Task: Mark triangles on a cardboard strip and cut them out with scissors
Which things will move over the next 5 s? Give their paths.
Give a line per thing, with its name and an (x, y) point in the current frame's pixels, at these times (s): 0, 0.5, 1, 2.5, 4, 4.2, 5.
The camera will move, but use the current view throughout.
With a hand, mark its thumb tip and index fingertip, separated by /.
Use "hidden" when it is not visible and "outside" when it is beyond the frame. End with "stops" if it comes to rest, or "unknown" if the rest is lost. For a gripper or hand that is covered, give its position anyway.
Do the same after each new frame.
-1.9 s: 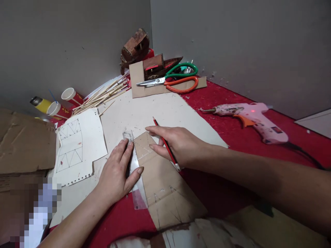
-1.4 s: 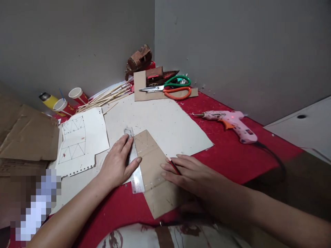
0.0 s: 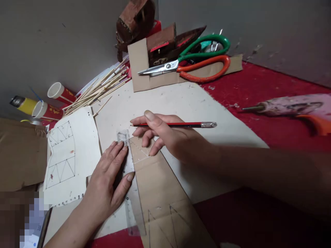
red and black pencil: (174, 125) (175, 127) (173, 129) (177, 136) (163, 139) (166, 141) (167, 138)
clear plastic ruler: (130, 183) (128, 185) (128, 185) (126, 186) stops
left hand: (129, 173)/(129, 148) (127, 177)/(127, 149) (128, 178)/(128, 149) stops
right hand: (139, 111)/(130, 126) (138, 116)/(131, 128) (137, 116)/(131, 131) (139, 138)/(133, 144) (137, 145)/(140, 150) (138, 151)/(142, 156) (137, 147)/(142, 153)

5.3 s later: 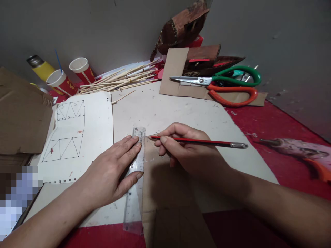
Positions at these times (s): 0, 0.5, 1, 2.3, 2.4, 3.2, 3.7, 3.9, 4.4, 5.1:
red and black pencil: (195, 142) (190, 142) (191, 143) (190, 149) (189, 151) (185, 145) (212, 240) outside (242, 235) (211, 236)
clear plastic ruler: (136, 179) (136, 180) (136, 180) (136, 179) (136, 180) (134, 174) (128, 179) (120, 167) (111, 151) (150, 199)
cardboard strip marked with triangles: (169, 192) (169, 192) (169, 192) (169, 192) (169, 192) (169, 192) (169, 192) (156, 183) (160, 175) (157, 180)
left hand: (139, 173)/(142, 145) (139, 173)/(143, 145) (141, 172)/(144, 145) (140, 173)/(144, 145) (141, 172)/(144, 145) (142, 182)/(136, 143) (132, 186)/(130, 148) (121, 186)/(126, 147) (105, 175)/(110, 144) (116, 191)/(124, 158)
right hand: (158, 140)/(159, 142) (156, 138)/(157, 143) (157, 139)/(157, 143) (159, 158)/(162, 166) (158, 158)/(159, 165) (153, 154)/(161, 157) (175, 245)/(162, 194) outside/(159, 209) (222, 224)/(194, 203) (185, 216)/(167, 204)

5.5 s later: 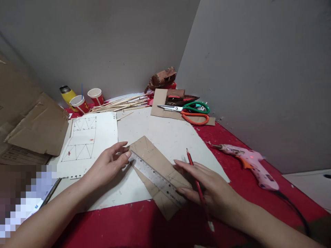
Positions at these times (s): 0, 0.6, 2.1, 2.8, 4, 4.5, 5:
red and black pencil: (199, 187) (191, 185) (158, 147) (161, 149) (163, 153) stops
clear plastic ruler: (155, 178) (159, 176) (149, 172) stops
cardboard strip marked with triangles: (158, 175) (161, 173) (165, 174) (165, 176) (164, 178) stops
left hand: (132, 150)/(130, 144) (148, 190)/(152, 167) (144, 190)/(145, 167) (146, 190)/(146, 164) (143, 186)/(144, 163) stops
right hand: (180, 181)/(173, 162) (191, 200)/(168, 178) (151, 146)/(144, 134) (149, 148)/(144, 135) (152, 151)/(148, 140) stops

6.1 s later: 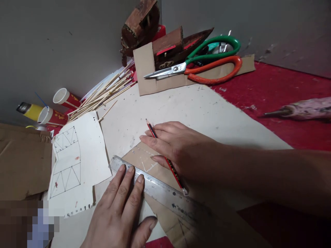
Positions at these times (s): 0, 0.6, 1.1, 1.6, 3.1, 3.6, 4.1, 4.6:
red and black pencil: (165, 156) (165, 157) (166, 157) (165, 158) (146, 149) (146, 148) (149, 144) (156, 148)
clear plastic ruler: (158, 189) (159, 189) (159, 189) (159, 189) (145, 178) (146, 179) stops
right hand: (152, 156)/(141, 142) (152, 156)/(141, 142) (152, 156)/(140, 143) (151, 156)/(139, 142) (125, 160)/(126, 166) (127, 159)/(128, 165) (130, 163)/(138, 168) (141, 172)/(147, 173)

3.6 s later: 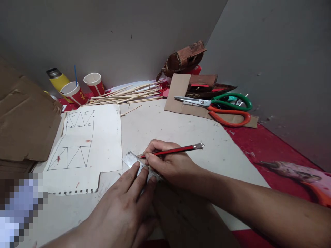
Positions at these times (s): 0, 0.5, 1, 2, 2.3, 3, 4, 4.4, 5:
red and black pencil: (171, 152) (178, 149) (186, 154) (224, 159) (211, 161) (221, 158) (180, 141) (178, 141) (176, 150)
clear plastic ruler: (157, 180) (159, 181) (158, 181) (159, 194) (160, 201) (158, 197) (160, 187) (159, 181) (160, 179)
left hand: (152, 212)/(156, 179) (152, 213)/(156, 179) (153, 214)/(156, 180) (160, 224)/(152, 190) (155, 213)/(152, 193) (151, 211)/(153, 190) (149, 208)/(156, 182) (150, 205)/(156, 181) (146, 202)/(157, 178)
right hand: (147, 156)/(148, 161) (152, 160)/(160, 166) (163, 170)/(172, 172) (178, 144)/(169, 149) (179, 144)/(170, 142) (170, 152)/(159, 154) (151, 144)/(155, 149) (153, 146)/(154, 148) (151, 154)/(152, 157)

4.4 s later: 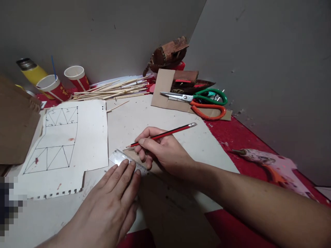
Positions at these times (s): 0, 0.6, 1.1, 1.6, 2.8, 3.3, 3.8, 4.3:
red and black pencil: (160, 136) (159, 144) (156, 144) (154, 143) (162, 152) (192, 145) (191, 176) (274, 196)
clear plastic ruler: (144, 176) (145, 174) (144, 174) (145, 175) (145, 176) (143, 191) (144, 198) (132, 210)
cardboard strip marked with triangles: (164, 193) (164, 193) (164, 193) (164, 193) (164, 193) (164, 193) (159, 190) (182, 183)
left hand: (136, 199)/(141, 176) (132, 197)/(142, 173) (131, 197)/(141, 174) (131, 198)/(142, 173) (130, 198)/(141, 174) (133, 205)/(140, 183) (130, 209)/(133, 178) (123, 204)/(117, 201)
right hand: (137, 142)/(138, 144) (136, 150)/(136, 153) (135, 150)/(134, 154) (134, 150)/(134, 154) (148, 165)/(153, 171) (157, 141)/(151, 149) (170, 169)/(169, 158) (214, 174)/(207, 165)

